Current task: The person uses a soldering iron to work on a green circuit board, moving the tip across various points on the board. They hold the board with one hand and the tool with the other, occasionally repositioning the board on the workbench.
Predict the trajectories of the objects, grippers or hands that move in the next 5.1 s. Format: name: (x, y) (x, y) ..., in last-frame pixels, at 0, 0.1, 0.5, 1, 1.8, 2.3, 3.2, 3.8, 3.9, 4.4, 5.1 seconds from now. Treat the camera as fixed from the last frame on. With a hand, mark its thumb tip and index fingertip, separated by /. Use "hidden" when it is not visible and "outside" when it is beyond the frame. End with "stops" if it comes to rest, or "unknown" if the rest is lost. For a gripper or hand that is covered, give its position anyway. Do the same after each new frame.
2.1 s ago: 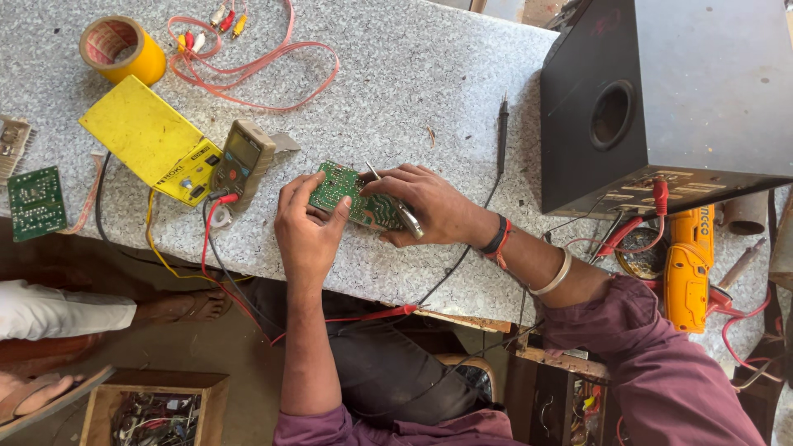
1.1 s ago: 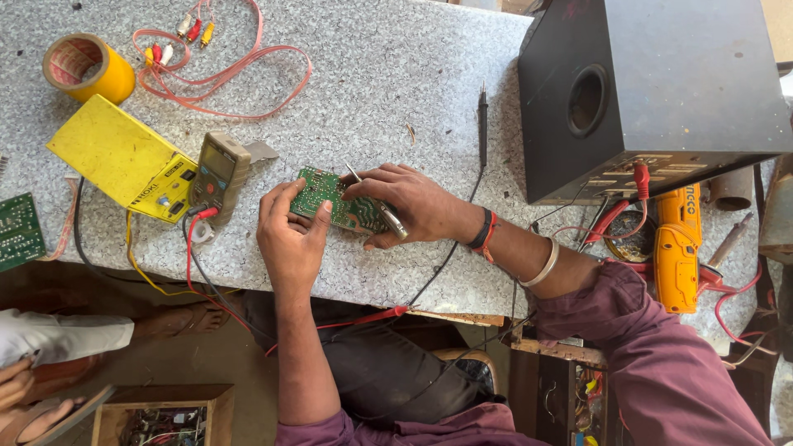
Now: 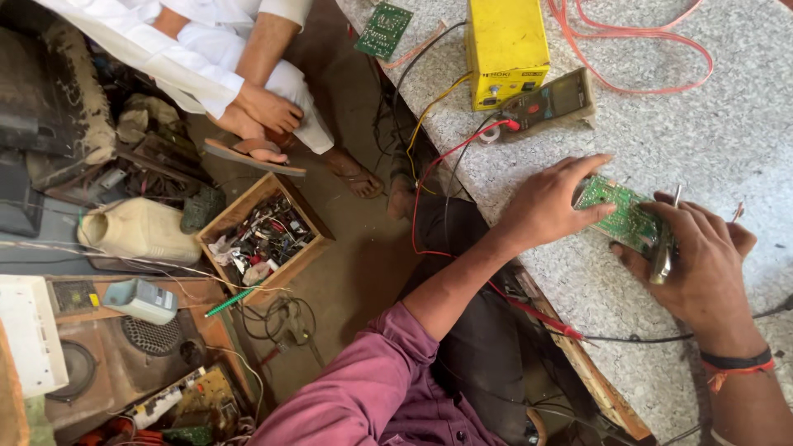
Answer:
long green circuit board: (632, 221) (633, 220) (637, 209) (637, 200) (632, 212) (633, 212) (643, 212) stops
slim tester screwdriver: (664, 242) (662, 242) (684, 236) (730, 246) (706, 268) (694, 271) (686, 272) (675, 271) (673, 269) (674, 272) (673, 263)
left hand: (623, 205)/(617, 142) (619, 210)/(617, 144) (621, 217)/(613, 175) (612, 200)/(605, 167) (605, 209)/(603, 178) (605, 210)/(604, 179) (608, 221)/(615, 180) (609, 250)/(633, 179) stops
right hand: (616, 252)/(647, 204) (618, 256)/(642, 211) (647, 244)/(677, 203) (742, 244)/(706, 204) (670, 247)/(672, 243) (662, 250)/(668, 244) (650, 254)/(666, 249) (642, 248)/(658, 246) (642, 246)/(658, 244) (641, 247)/(659, 247) (645, 241)/(660, 240)

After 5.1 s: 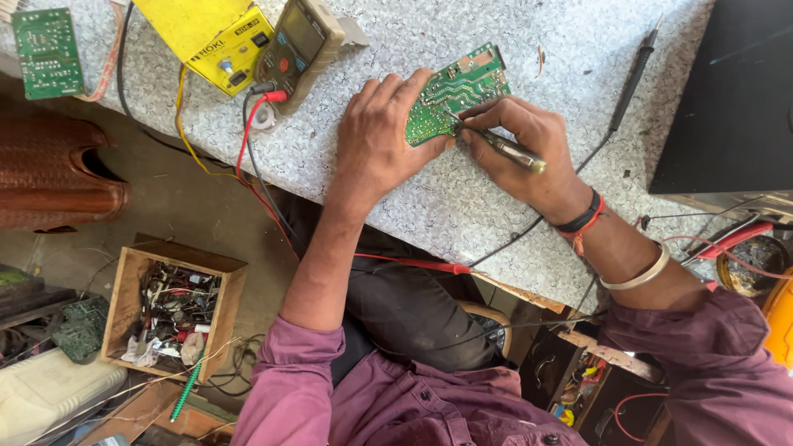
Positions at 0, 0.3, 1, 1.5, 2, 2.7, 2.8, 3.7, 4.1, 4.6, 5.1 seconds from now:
slim tester screwdriver: (499, 144) (501, 140) (501, 138) (504, 137) (507, 136) (511, 128) (511, 132) (514, 133) (505, 138) (510, 135) (510, 129)

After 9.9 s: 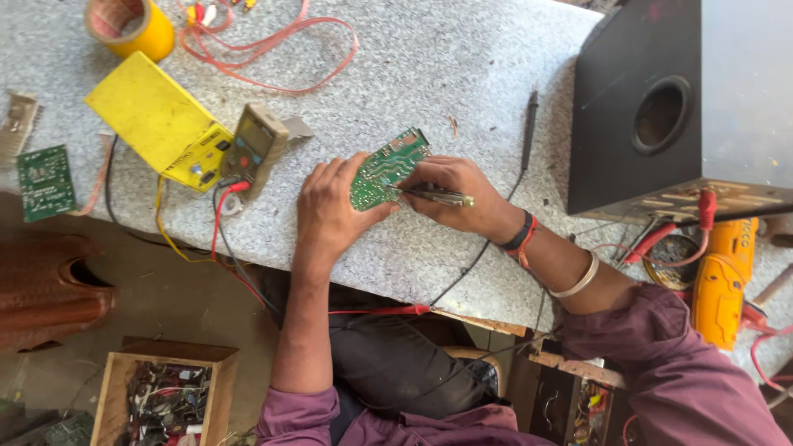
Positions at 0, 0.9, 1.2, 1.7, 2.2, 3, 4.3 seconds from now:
slim tester screwdriver: (435, 196) (437, 188) (439, 188) (437, 188) (437, 186) (433, 181) (432, 178)

